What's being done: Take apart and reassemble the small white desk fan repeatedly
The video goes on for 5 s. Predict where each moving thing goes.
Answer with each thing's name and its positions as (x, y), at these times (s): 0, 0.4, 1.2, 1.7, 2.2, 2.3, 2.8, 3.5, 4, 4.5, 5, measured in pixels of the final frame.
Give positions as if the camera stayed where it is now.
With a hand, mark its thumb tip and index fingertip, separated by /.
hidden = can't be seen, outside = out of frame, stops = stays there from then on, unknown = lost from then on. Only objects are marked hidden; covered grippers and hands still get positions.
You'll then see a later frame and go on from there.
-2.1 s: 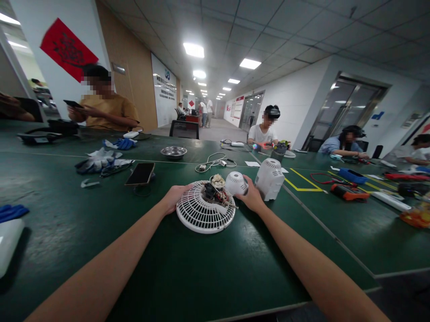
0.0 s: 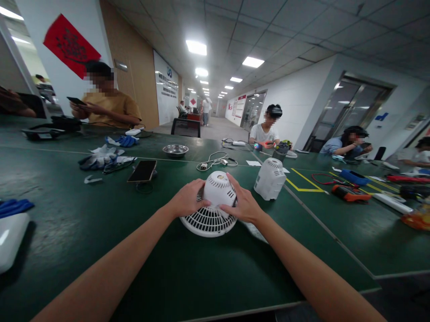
white round fan grille with motor: (208, 217) (213, 212) (213, 212) (213, 212) (213, 212) (213, 212) (210, 198) (213, 192) (213, 194) stops
small white vented motor cover: (219, 190) (218, 190) (218, 191) (218, 190) (222, 187) (221, 186) (225, 182) (239, 181) (247, 181) (248, 188) (248, 188)
large white plastic fan housing: (270, 179) (270, 179) (270, 179) (270, 179) (270, 179) (270, 179) (270, 179) (270, 179) (270, 179) (272, 178) (277, 166)
left hand: (210, 202)/(212, 183) (213, 211)/(211, 171) (212, 212)/(214, 173) (212, 211)/(213, 173) (215, 197)/(212, 170) (214, 196)/(212, 172) (190, 178)/(195, 178) (201, 184)/(198, 185) stops
right hand: (222, 207)/(228, 174) (223, 212)/(226, 178) (228, 212)/(225, 180) (229, 210)/(226, 180) (225, 209)/(232, 174) (223, 206)/(233, 172) (229, 200)/(238, 173) (234, 187)/(232, 181) (245, 191)/(254, 174) (266, 183)/(285, 172) (271, 173)/(286, 171)

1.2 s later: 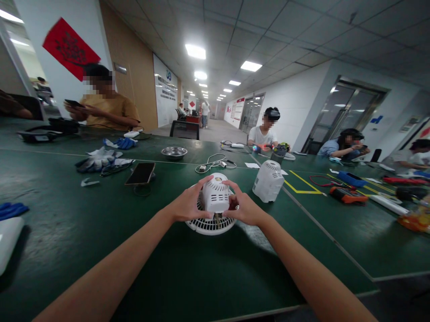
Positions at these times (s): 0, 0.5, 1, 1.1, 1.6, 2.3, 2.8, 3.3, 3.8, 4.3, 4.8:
white round fan grille with motor: (210, 218) (210, 218) (210, 218) (210, 218) (208, 201) (211, 195) stops
small white vented motor cover: (216, 193) (216, 193) (220, 189) (219, 188) (223, 183) (237, 184) (246, 184) (240, 183) stops
large white plastic fan housing: (268, 182) (268, 182) (268, 182) (268, 182) (268, 182) (268, 182) (268, 182) (270, 180) (275, 168) (255, 176) (270, 176)
left hand: (210, 215)/(212, 176) (211, 214)/(211, 176) (214, 200)/(210, 173) (212, 199)/(210, 174) (189, 180)/(193, 181) (199, 186)/(196, 187) stops
right hand: (226, 215)/(223, 183) (227, 213)/(224, 182) (223, 211)/(230, 176) (221, 208)/(231, 175) (227, 202)/(236, 176) (233, 189)/(230, 184) (243, 194)/(252, 176) (264, 185)/(282, 175) (269, 175)/(283, 173) (252, 182)/(267, 174) (267, 180)/(285, 174)

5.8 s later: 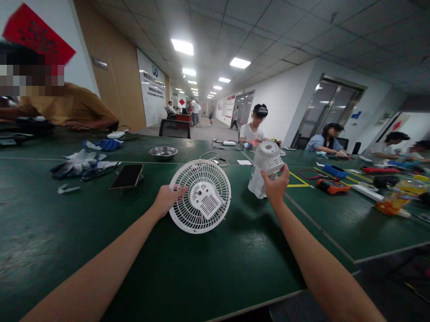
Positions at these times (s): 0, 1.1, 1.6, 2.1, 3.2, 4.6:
white round fan grille with motor: (200, 196) (199, 195) (203, 194) (199, 206) (201, 208) (200, 217)
small white vented motor cover: (257, 184) (257, 184) (257, 184) (257, 184) (234, 176) (211, 190)
large white plastic fan housing: (268, 159) (263, 177) stops
left hand: (188, 188)/(186, 189) (187, 185)/(185, 188) (183, 181)/(184, 184) (184, 182)/(184, 193) (186, 186)/(185, 195) (201, 205)/(201, 188)
right hand: (263, 171)/(282, 162) (226, 183)/(217, 187) (220, 187)/(210, 192) (212, 206)/(218, 184) (246, 179)/(237, 180) (216, 204)/(220, 175)

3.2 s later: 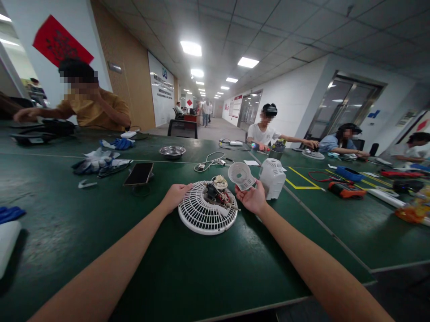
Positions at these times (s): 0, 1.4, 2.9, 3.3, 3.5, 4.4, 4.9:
white round fan grille with motor: (208, 207) (207, 216) (209, 220) (209, 220) (209, 220) (209, 198) (211, 192)
small white vented motor cover: (241, 176) (218, 189) (215, 195) (215, 194) (215, 194) (226, 178) (238, 179)
left hand: (194, 184)/(192, 193) (208, 203)/(208, 187) (213, 218)/(208, 174) (214, 215)/(212, 178) (214, 216)/(212, 177) (181, 176)/(192, 177) (198, 187)/(197, 187)
right hand: (253, 179)/(243, 180) (223, 203)/(227, 175) (226, 214)/(223, 181) (226, 214)/(221, 181) (226, 214)/(222, 181) (229, 194)/(237, 174) (230, 188)/(221, 192)

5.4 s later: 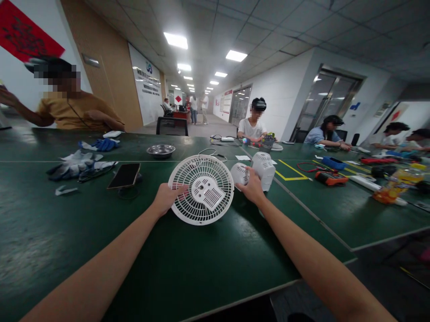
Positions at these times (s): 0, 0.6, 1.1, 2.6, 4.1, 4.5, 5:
small white vented motor cover: (240, 174) (239, 181) (239, 181) hidden (235, 176) (233, 179) (232, 179)
large white plastic fan housing: (263, 170) (260, 169) (261, 157) (265, 165) (262, 171) stops
right hand: (238, 184)/(244, 168) (255, 176)/(270, 168) (254, 167)/(267, 163) (265, 166)/(281, 158) (234, 186)/(243, 174) (234, 182)/(239, 174) (219, 185)/(209, 194)

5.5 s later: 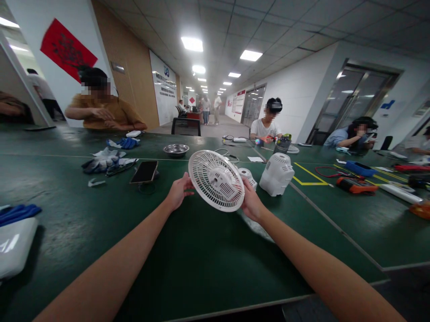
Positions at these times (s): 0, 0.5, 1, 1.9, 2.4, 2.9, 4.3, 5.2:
white round fan grille with motor: (216, 181) (209, 202) stops
left hand: (188, 172)/(195, 179) (193, 178)/(199, 184) (196, 182)/(197, 181) stops
right hand: (237, 182)/(236, 179) (225, 205)/(231, 188) (244, 191)/(250, 172) (260, 176)/(252, 177) stops

